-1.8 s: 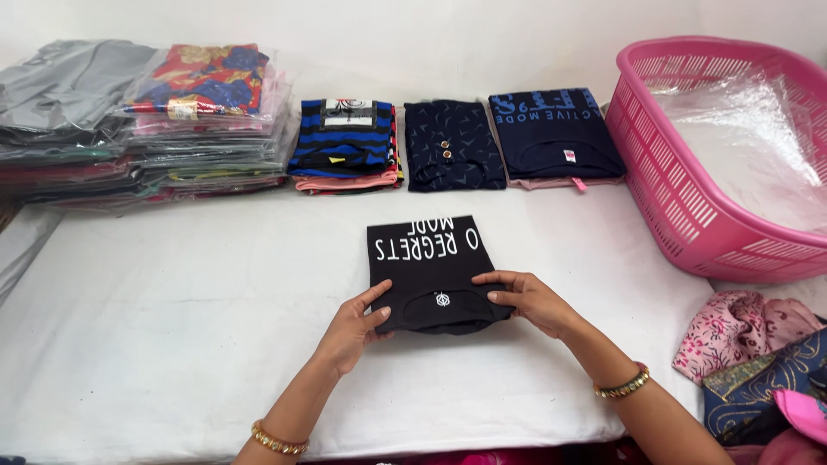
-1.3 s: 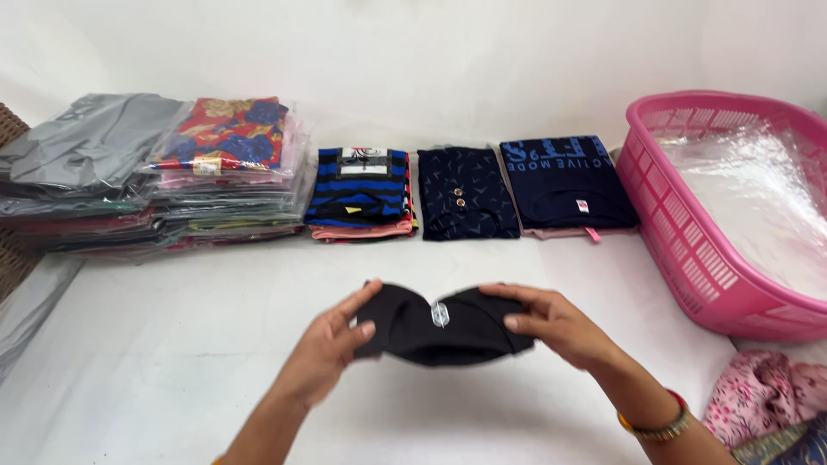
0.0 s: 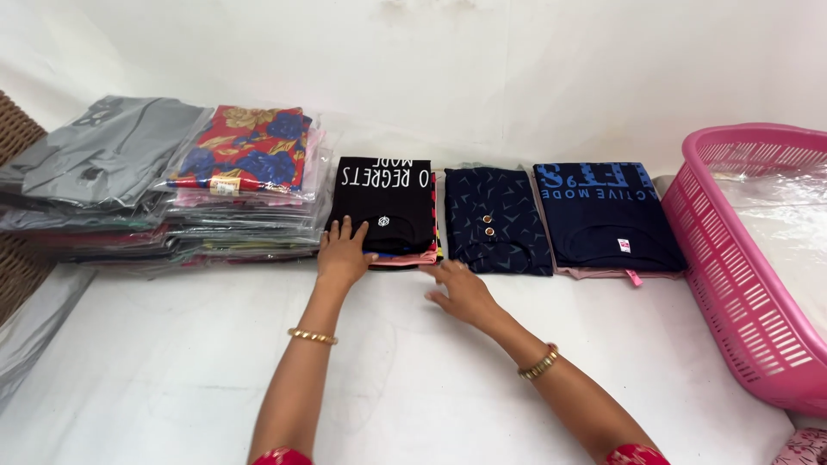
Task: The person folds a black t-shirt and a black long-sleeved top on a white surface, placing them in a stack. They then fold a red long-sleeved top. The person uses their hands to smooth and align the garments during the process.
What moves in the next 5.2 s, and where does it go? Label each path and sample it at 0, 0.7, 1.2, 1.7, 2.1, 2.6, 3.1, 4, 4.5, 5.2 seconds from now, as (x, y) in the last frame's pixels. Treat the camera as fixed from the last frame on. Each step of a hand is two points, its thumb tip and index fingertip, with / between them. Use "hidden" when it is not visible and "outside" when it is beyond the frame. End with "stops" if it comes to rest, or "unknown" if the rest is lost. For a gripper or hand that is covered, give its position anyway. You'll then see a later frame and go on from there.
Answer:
black t-shirt with white lettering: (382, 204) (395, 233) stops
black long-sleeved top: hidden hidden outside outside (353, 423) (491, 334) (480, 369) (461, 350) (441, 355) (432, 341)
right hand: (427, 298)/(423, 268) (449, 360)/(435, 334) (450, 348)/(437, 326) (457, 357)/(438, 316) (523, 374)/(471, 332) (588, 312)/(565, 287) (607, 304)/(594, 283) (535, 410)/(484, 340) (493, 386)/(482, 362) (499, 359)/(484, 330)

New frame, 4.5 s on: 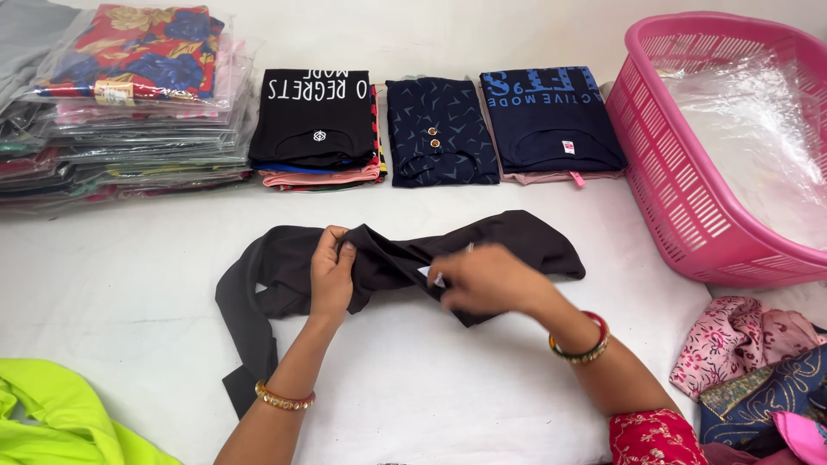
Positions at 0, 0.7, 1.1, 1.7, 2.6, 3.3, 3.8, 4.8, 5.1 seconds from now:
black long-sleeved top: (394, 267) (385, 256) (405, 254) (466, 184) (729, 204) (376, 282) (375, 260) (395, 228) (401, 224)
left hand: (354, 238)/(357, 244) (327, 235)/(333, 236) (372, 267)/(352, 234) (348, 115)/(348, 104) (716, 384)/outside (267, 340)/(277, 321) (382, 421)/(402, 388) (316, 287)/(301, 241) (302, 211)/(291, 176)
right hand: (446, 291)/(435, 270) (453, 267)/(437, 241) (495, 207)/(499, 199) (677, 61)/(685, 54) outside (278, 231)/(260, 180) (488, 296)/(477, 282) (453, 334)/(440, 299) (457, 332)/(444, 290)

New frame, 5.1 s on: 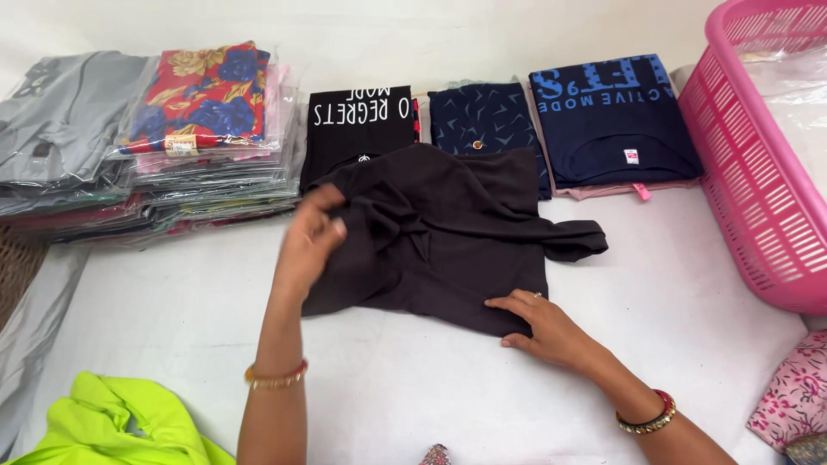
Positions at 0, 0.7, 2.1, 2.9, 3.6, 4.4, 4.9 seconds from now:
black long-sleeved top: (439, 239) (432, 234) (454, 335) (432, 321) (452, 333) (453, 324) (459, 322)
left hand: (340, 230)/(329, 196) (304, 277)/(300, 282) (323, 346)/(315, 324) (560, 341)/(572, 282) (386, 351)/(389, 333) (368, 398)/(373, 392) (370, 413)/(375, 409)
right hand: (502, 350)/(487, 304) (535, 318)/(540, 257) (594, 344)/(587, 306) (603, 301)/(595, 254) (733, 215)/(766, 209) (743, 284)/(754, 287) (792, 294)/(810, 293)

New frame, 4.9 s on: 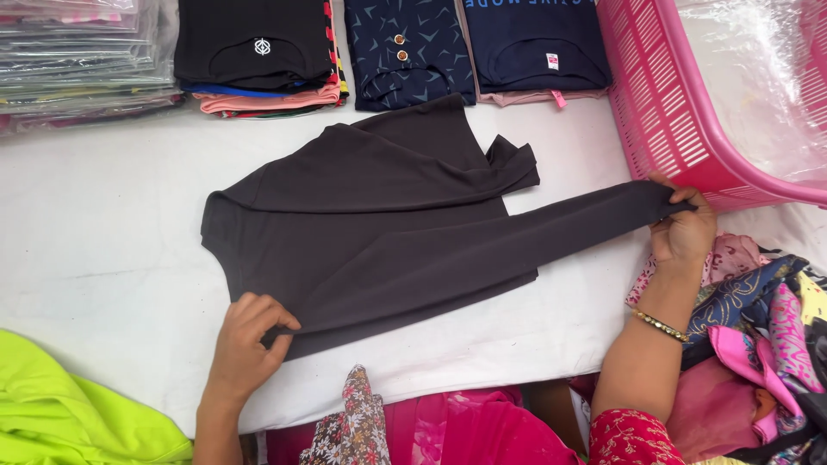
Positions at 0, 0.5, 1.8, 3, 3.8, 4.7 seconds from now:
black long-sleeved top: (381, 232) (388, 226) (325, 226) (378, 223) (383, 221) (377, 235)
left hand: (286, 332)/(291, 327) (304, 335)/(298, 341) (335, 328)/(336, 324) (355, 304)/(359, 294) (323, 277)/(324, 258) (321, 195)/(313, 161)
right hand: (665, 197)/(679, 195) (656, 185)/(660, 197) (420, 274)/(394, 284) (481, 231)/(490, 205) (511, 201)/(505, 174) (439, 96)/(433, 67)

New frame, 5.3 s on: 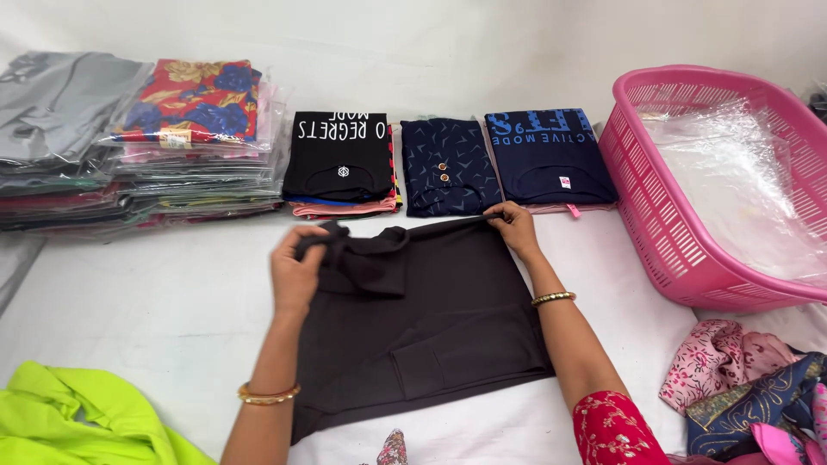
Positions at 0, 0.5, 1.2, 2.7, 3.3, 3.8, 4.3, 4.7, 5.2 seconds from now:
black long-sleeved top: (426, 323) (424, 332) (419, 319) (410, 311) (424, 304) (424, 306) (428, 305) (421, 308) (425, 298)
left hand: (323, 246)/(324, 236) (298, 382)/(317, 339) (283, 269)/(293, 259) (283, 251)/(287, 246) (316, 245)/(308, 223) (321, 268)/(311, 251) (317, 247)/(320, 238) (332, 251)/(341, 245) (348, 270)/(344, 245)
right hand: (490, 221)/(488, 213) (533, 254)/(521, 248) (508, 239)/(512, 235) (515, 260)/(507, 252) (505, 242)/(510, 236) (509, 241)/(512, 228) (415, 451)/(381, 425) (514, 342)/(508, 327) (586, 236)/(592, 215)

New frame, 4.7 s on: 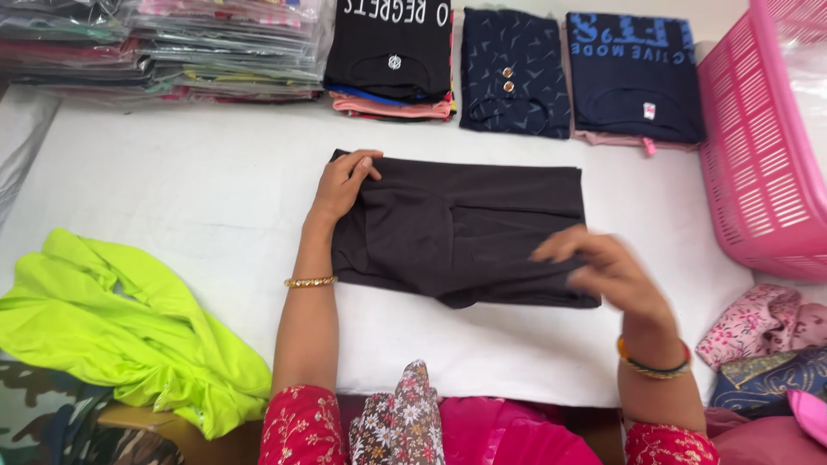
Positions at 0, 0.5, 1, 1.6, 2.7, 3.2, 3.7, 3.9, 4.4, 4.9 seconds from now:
left hand: (371, 159)/(380, 154) (385, 182)/(383, 155) (376, 175)/(379, 151) (404, 181)/(412, 170) (463, 228)/(470, 201) (461, 230)/(471, 203) (454, 180)/(467, 168) (468, 195)/(476, 179) (468, 206)/(471, 188) (574, 359)/(585, 314)
right hand: (567, 279)/(562, 263) (657, 177)/(672, 153) (673, 187)/(691, 171) (594, 216)/(591, 202) (651, 195)/(675, 185) (685, 183)/(722, 171) (562, 191)/(578, 147) (590, 179)/(594, 159) (559, 199)/(576, 166) (558, 192)/(573, 156)

